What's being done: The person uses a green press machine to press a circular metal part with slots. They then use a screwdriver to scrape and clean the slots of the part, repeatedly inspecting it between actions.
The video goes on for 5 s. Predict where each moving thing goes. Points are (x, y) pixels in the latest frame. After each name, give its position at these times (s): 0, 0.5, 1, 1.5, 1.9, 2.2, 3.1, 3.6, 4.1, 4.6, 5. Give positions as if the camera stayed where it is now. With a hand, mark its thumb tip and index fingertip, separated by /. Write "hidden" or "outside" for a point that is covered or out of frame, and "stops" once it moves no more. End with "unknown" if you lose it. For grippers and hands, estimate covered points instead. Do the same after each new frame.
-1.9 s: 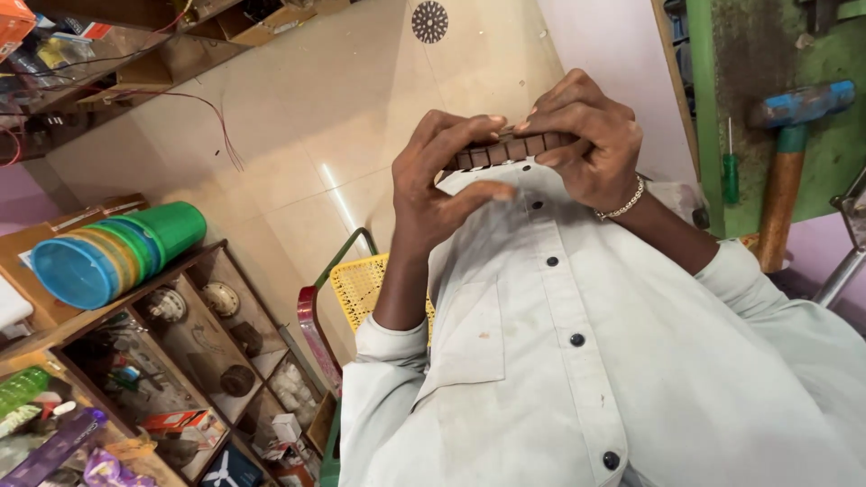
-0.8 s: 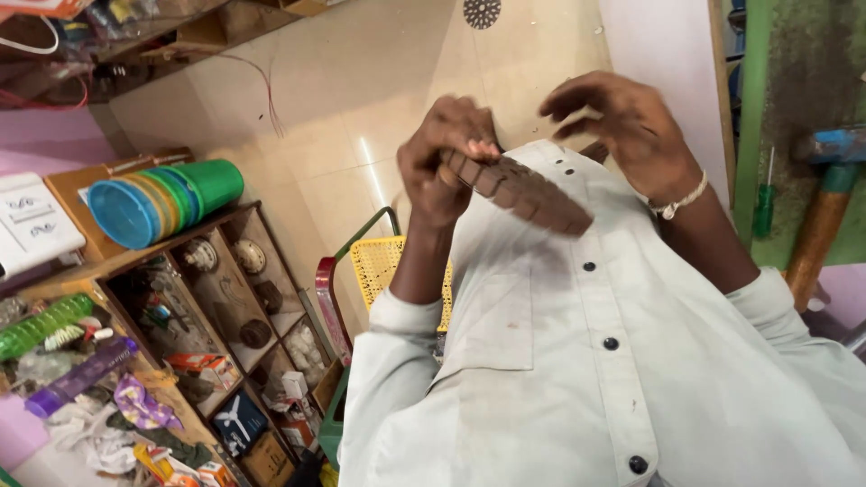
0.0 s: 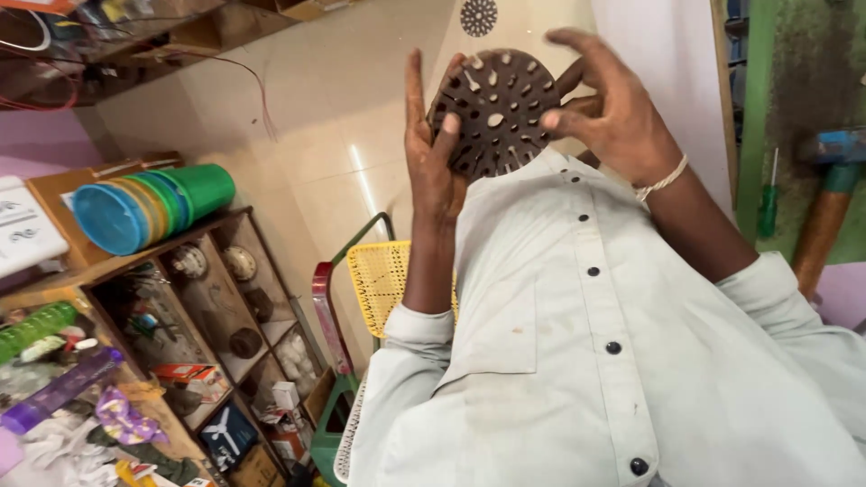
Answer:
round slotted metal stator core: (495, 115) (531, 143) (532, 147) (540, 155) (499, 142) (405, 138) (174, 124) outside outside outside outside
green-handled screwdriver: (770, 196) (770, 196) (770, 196) (770, 196) (770, 196) (750, 245) (509, 108) outside outside outside outside
left hand: (458, 118)/(429, 56) (516, 171)/(500, 122) (526, 157)/(519, 128) (537, 179)/(532, 127) (468, 152)/(465, 127) (377, 136)/(366, 119) (144, 142)/(130, 124) outside outside outside outside
right hand: (541, 125)/(550, 48) (545, 152)/(540, 125) (552, 162)/(535, 115) (574, 172)/(560, 136) (677, 153)/(650, 122) (756, 247)/(773, 237) (517, 102)/(510, 103) outside outside outside outside

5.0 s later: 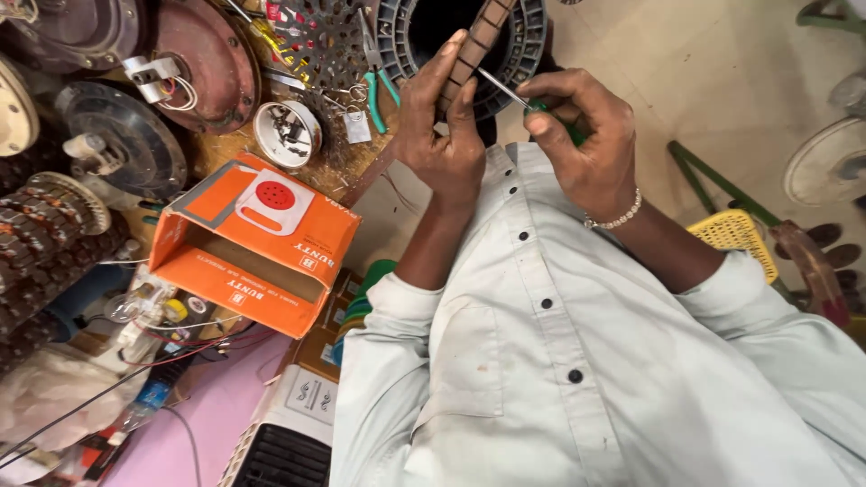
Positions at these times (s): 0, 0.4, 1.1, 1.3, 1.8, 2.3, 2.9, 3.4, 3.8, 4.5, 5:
round slotted metal stator core: (476, 47) (480, 50) (498, 47) (496, 45) (495, 39) (488, 35) (484, 33) (484, 30) (493, 34) (498, 36) (487, 39)
green-handled screwdriver: (534, 108) (533, 115) (539, 112) (531, 116) (535, 108) (527, 108) (526, 107) (527, 111) (530, 99) (568, 114) (556, 108)
left hand: (468, 76)/(447, 47) (473, 85)/(453, 59) (489, 79)/(481, 51) (488, 78)/(480, 51) (486, 77)/(471, 41) (490, 71)/(467, 32) (487, 73)/(467, 39) (487, 74)/(466, 37) (480, 74)/(474, 39) (505, 73)/(473, 29) (497, 67)/(494, 26)
right hand: (531, 116)/(531, 91) (532, 122)/(525, 104) (535, 115)/(503, 96) (522, 122)/(513, 81) (544, 96)/(500, 97) (535, 98)/(498, 101) (533, 97)/(494, 104) (532, 95)/(492, 105) (518, 111)/(505, 82) (562, 117)/(559, 70) (548, 112)/(549, 53)

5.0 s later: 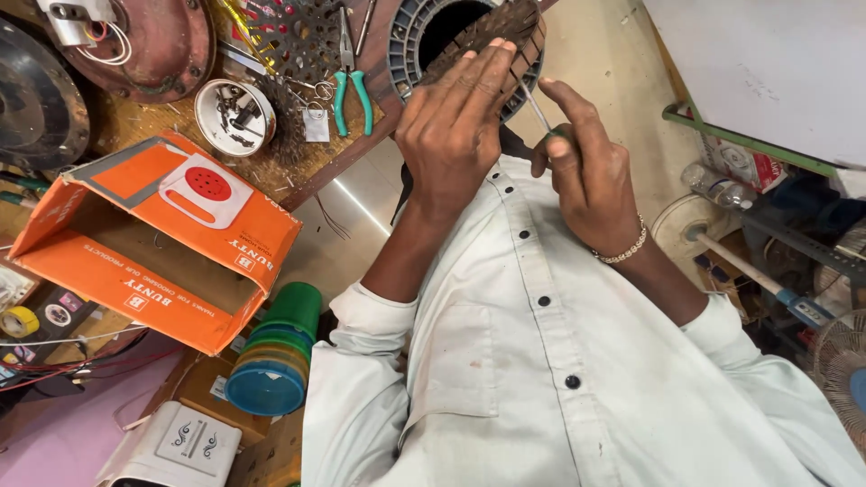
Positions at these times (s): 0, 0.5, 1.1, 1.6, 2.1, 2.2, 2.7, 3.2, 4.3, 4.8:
round slotted metal stator core: (492, 60) (494, 64) (495, 69) (504, 80) (496, 76) (496, 76) (497, 80) (496, 80) (500, 80) (506, 81)
green-handled screwdriver: (552, 133) (554, 132) (551, 135) (564, 140) (558, 148) (554, 143) (548, 148) stops
left hand: (494, 88)/(505, 47) (497, 91)/(499, 48) (502, 98)/(500, 63) (507, 119)/(498, 67) (480, 105)/(486, 64) (476, 106)/(486, 64) (478, 109)/(488, 69) (479, 111)/(485, 72) (487, 106)/(493, 73) (493, 104)/(501, 69)
right hand: (550, 134)/(551, 81) (542, 137)/(540, 93) (542, 140)/(534, 104) (551, 144)/(546, 114) (550, 150)/(539, 129) (548, 148)/(535, 128) (540, 149)/(528, 128) (538, 148)/(525, 126) (526, 153)/(532, 119) (534, 148)/(507, 127)

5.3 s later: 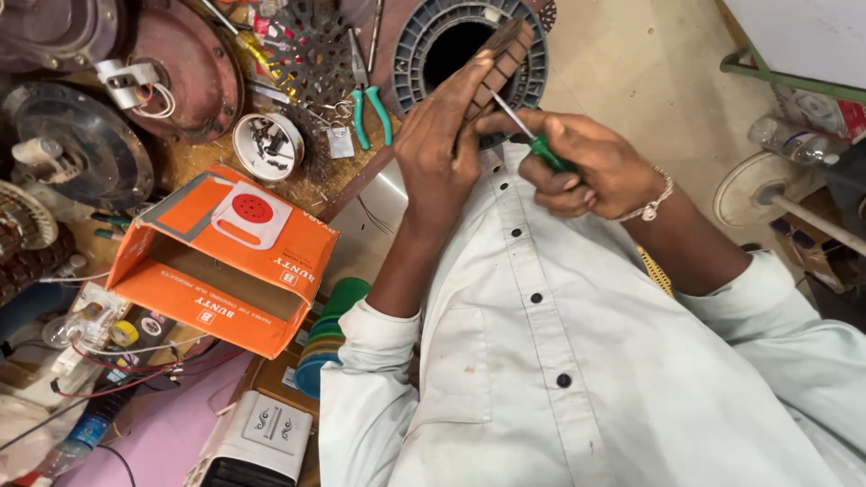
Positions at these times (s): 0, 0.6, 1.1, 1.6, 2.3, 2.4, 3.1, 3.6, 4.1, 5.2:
round slotted metal stator core: (491, 76) (484, 74) (493, 80) (484, 69) (460, 74) (472, 78) (512, 95) (525, 90) (553, 88) (544, 56)
green-handled screwdriver: (537, 143) (516, 132) (518, 140) (514, 132) (568, 159) (561, 161) (551, 153) (547, 152) (571, 152) (566, 123)
left hand: (465, 111)/(481, 61) (469, 101)/(475, 62) (464, 109)/(477, 69) (462, 99)/(465, 66) (437, 97)/(422, 75) (450, 106)/(435, 86) (484, 120)/(472, 75) (500, 100)/(504, 73) (529, 110)/(536, 74) (516, 80)/(530, 45)
right hand: (551, 116)/(483, 139) (514, 143)/(508, 106) (516, 151)/(513, 105) (509, 148)/(507, 107) (583, 157)/(525, 151) (573, 158)/(519, 154) (558, 154)/(514, 147) (555, 150)/(512, 145) (576, 158)/(534, 152) (567, 119)/(528, 115)

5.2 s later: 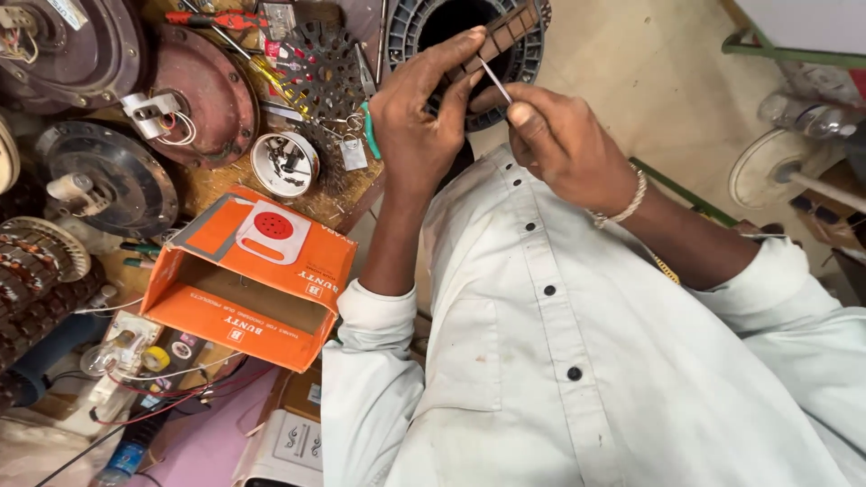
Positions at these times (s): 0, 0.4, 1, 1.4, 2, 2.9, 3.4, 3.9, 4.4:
round slotted metal stator core: (487, 47) (480, 53) (481, 61) (472, 66) (440, 74) (524, 148) (517, 86) (483, 37) (480, 17)
green-handled screwdriver: (514, 108) (506, 108) (503, 113) (512, 135) (624, 48) (598, 117) (642, 55) (587, 87) (557, 80)
left hand: (466, 73)/(470, 38) (466, 72)/(464, 42) (471, 75)/(470, 33) (447, 83)/(449, 46) (396, 127)/(375, 88) (527, 189)/(499, 145) (507, 104)/(496, 79) (472, 64)/(446, 35) (482, 39)/(457, 12)
right hand: (509, 104)/(482, 105) (499, 115)/(497, 74) (497, 123)/(495, 83) (509, 145)/(500, 115) (583, 108)/(582, 33) (556, 144)/(553, 111) (654, 78)/(599, 49) (590, 84)/(570, 66) (558, 84)/(542, 66)

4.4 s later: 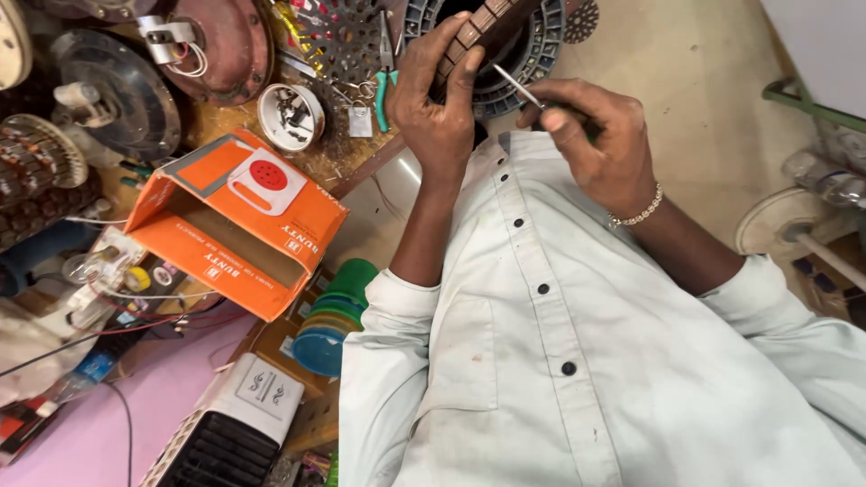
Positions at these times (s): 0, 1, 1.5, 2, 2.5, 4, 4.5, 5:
round slotted metal stator core: (482, 30) (512, 37) (517, 40) (519, 29) (521, 28) (530, 38) (508, 32) (510, 45)
green-handled screwdriver: (544, 108) (544, 107) (546, 113) (546, 99) (557, 86) (555, 111) (562, 218) (590, 90)
left hand: (480, 52)/(460, 20) (499, 61)/(490, 36) (509, 63)/(494, 30) (517, 55)/(508, 12) (514, 59)/(513, 12) (521, 65)/(521, 25) (495, 55)/(497, 19) (477, 8)/outside
right hand: (543, 113)/(533, 90) (541, 112)/(531, 61) (541, 119)/(530, 73) (538, 104)/(538, 69) (551, 84)/(542, 54) (562, 112)/(535, 114) (575, 175)/(554, 199) (545, 87)/(562, 47)

